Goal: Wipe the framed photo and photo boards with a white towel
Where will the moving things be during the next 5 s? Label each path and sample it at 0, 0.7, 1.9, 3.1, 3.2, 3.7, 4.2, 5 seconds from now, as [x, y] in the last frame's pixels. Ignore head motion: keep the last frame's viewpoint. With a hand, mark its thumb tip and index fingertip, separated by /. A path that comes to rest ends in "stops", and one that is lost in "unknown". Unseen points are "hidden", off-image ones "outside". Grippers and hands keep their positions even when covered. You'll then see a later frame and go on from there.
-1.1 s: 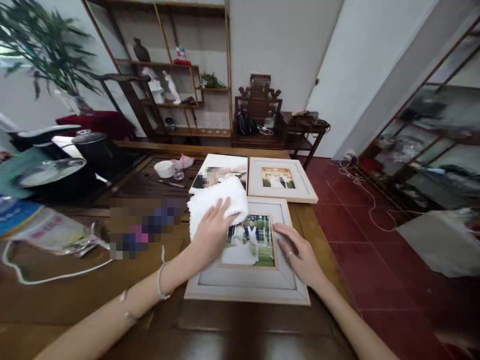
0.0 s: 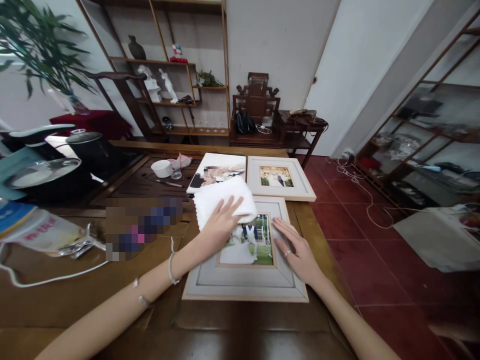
white towel: [223, 205] [233, 230] [229, 211] [239, 219] [239, 235] [242, 229] [253, 244] [234, 226]
left hand: [232, 219]/[246, 213] [232, 263]/[256, 249] [229, 235]/[250, 231] [240, 244]/[259, 240] [241, 269]/[261, 259] [244, 259]/[268, 245] [266, 274]/[270, 270] [236, 257]/[252, 252]
right hand: [277, 239]/[271, 222] [278, 240]/[272, 222] [278, 241]/[272, 222] [278, 240]/[272, 222] [278, 240]/[272, 221] [281, 239]/[276, 219] [287, 236]/[283, 215] [283, 237]/[276, 219]

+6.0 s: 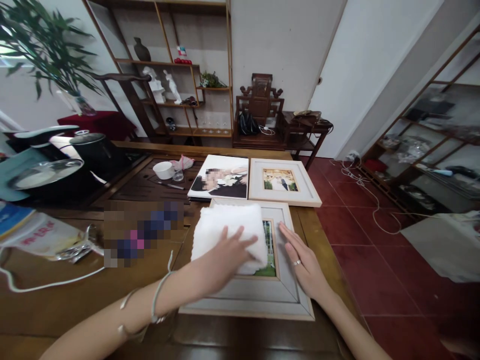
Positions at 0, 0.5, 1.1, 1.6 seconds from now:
white towel: [229, 236] [225, 247] [212, 259] [223, 208]
left hand: [226, 265]/[259, 264] [219, 283]/[256, 272] [211, 283]/[239, 286] [217, 233]/[248, 221]

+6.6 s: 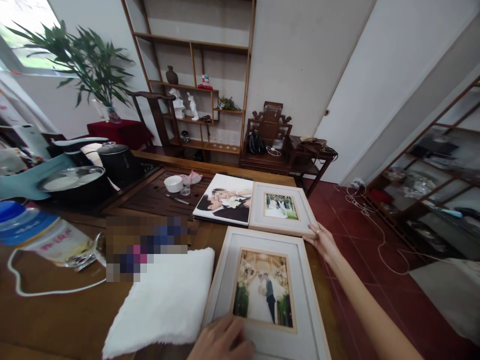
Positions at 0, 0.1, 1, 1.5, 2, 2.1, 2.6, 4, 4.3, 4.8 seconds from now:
white towel: [163, 301] [163, 301] [163, 300] [185, 270] [223, 256] [223, 253] [227, 246] [226, 233] [223, 243] [222, 292]
framed golden arch wedding photo: [264, 289] [264, 289] [262, 288] [253, 280] stops
left hand: [249, 344]/[244, 350] [249, 348]/[245, 349] [161, 337]/[172, 323] [160, 298]/[172, 272] [219, 268]/[229, 268] [218, 267]/[231, 264] [225, 253]/[238, 248] [226, 252]/[237, 249] [223, 264]/[234, 263] [219, 326]/[241, 313]
right hand: [309, 225]/[310, 220] [308, 224]/[310, 220] [304, 290]/[302, 266] [292, 288]/[280, 271] [285, 274]/[274, 263] [285, 275]/[274, 264] [292, 281]/[274, 268] stops

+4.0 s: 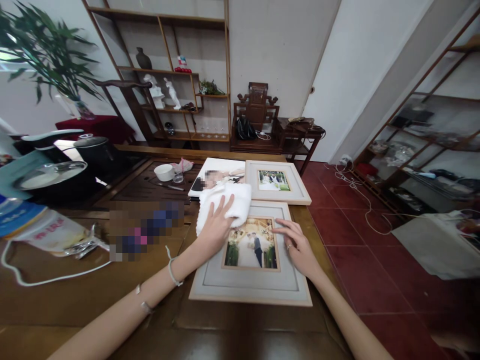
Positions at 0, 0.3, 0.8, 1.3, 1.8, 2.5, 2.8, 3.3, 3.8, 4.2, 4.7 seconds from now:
white towel: [223, 206] [222, 215] [226, 252] [224, 220] [233, 246] [234, 272] [242, 234] [241, 239] [247, 244] [239, 215] [243, 260]
left hand: [226, 224]/[236, 221] [225, 235]/[235, 234] [227, 283]/[246, 271] [224, 245]/[240, 238] [235, 276]/[256, 259] [236, 314]/[258, 294] [247, 264]/[263, 254] [245, 274]/[263, 260] [256, 274]/[271, 259] [250, 236]/[261, 229] [245, 302]/[266, 283]

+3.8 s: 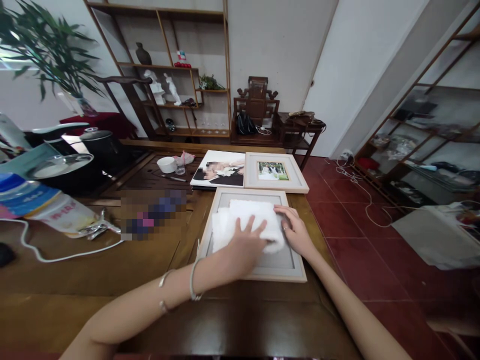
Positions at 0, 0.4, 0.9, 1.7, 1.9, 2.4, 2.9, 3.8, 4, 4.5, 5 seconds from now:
white towel: [246, 226] [239, 202] [242, 240] [245, 244] [246, 229] [251, 203] [240, 221] [214, 213] [212, 254] [236, 207] [232, 254]
left hand: [254, 252]/[269, 240] [249, 220]/[259, 214] [244, 276]/[264, 261] [249, 274]/[269, 263] [254, 256]/[268, 247] [261, 223]/[271, 216] [248, 215]/[249, 216] [216, 235]/[227, 234] [221, 281]/[232, 276] [245, 227]/[259, 223] [233, 286]/[255, 287]
right hand: [285, 223]/[273, 211] [285, 223]/[273, 211] [285, 223]/[273, 211] [285, 223]/[273, 211] [285, 224]/[273, 210] [284, 220]/[279, 202] [278, 225]/[266, 216] [286, 228]/[267, 216] [286, 228]/[267, 216] [283, 216]/[278, 201] [280, 218]/[279, 199]

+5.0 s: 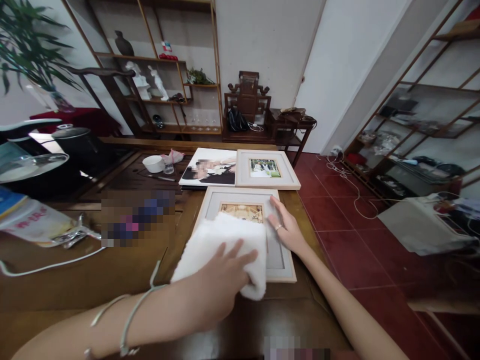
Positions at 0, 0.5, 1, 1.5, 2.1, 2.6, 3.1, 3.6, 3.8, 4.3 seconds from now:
white towel: [223, 255] [211, 229] [212, 225] [213, 203] [214, 236] [207, 205] [212, 203] [207, 242] [217, 244] [217, 205]
left hand: [225, 288]/[247, 287] [223, 251]/[237, 244] [223, 247]/[238, 239] [217, 221]/[229, 219] [211, 258]/[232, 253] [205, 226]/[223, 223] [209, 226]/[229, 215] [201, 285]/[230, 258] [210, 282]/[239, 267] [227, 221]/[238, 217]
right hand: [272, 216]/[271, 197] [265, 227]/[257, 214] [271, 223]/[259, 214] [272, 222]/[258, 215] [270, 221]/[258, 215] [270, 221]/[259, 215] [271, 221]/[258, 216] [268, 220]/[259, 210] stops

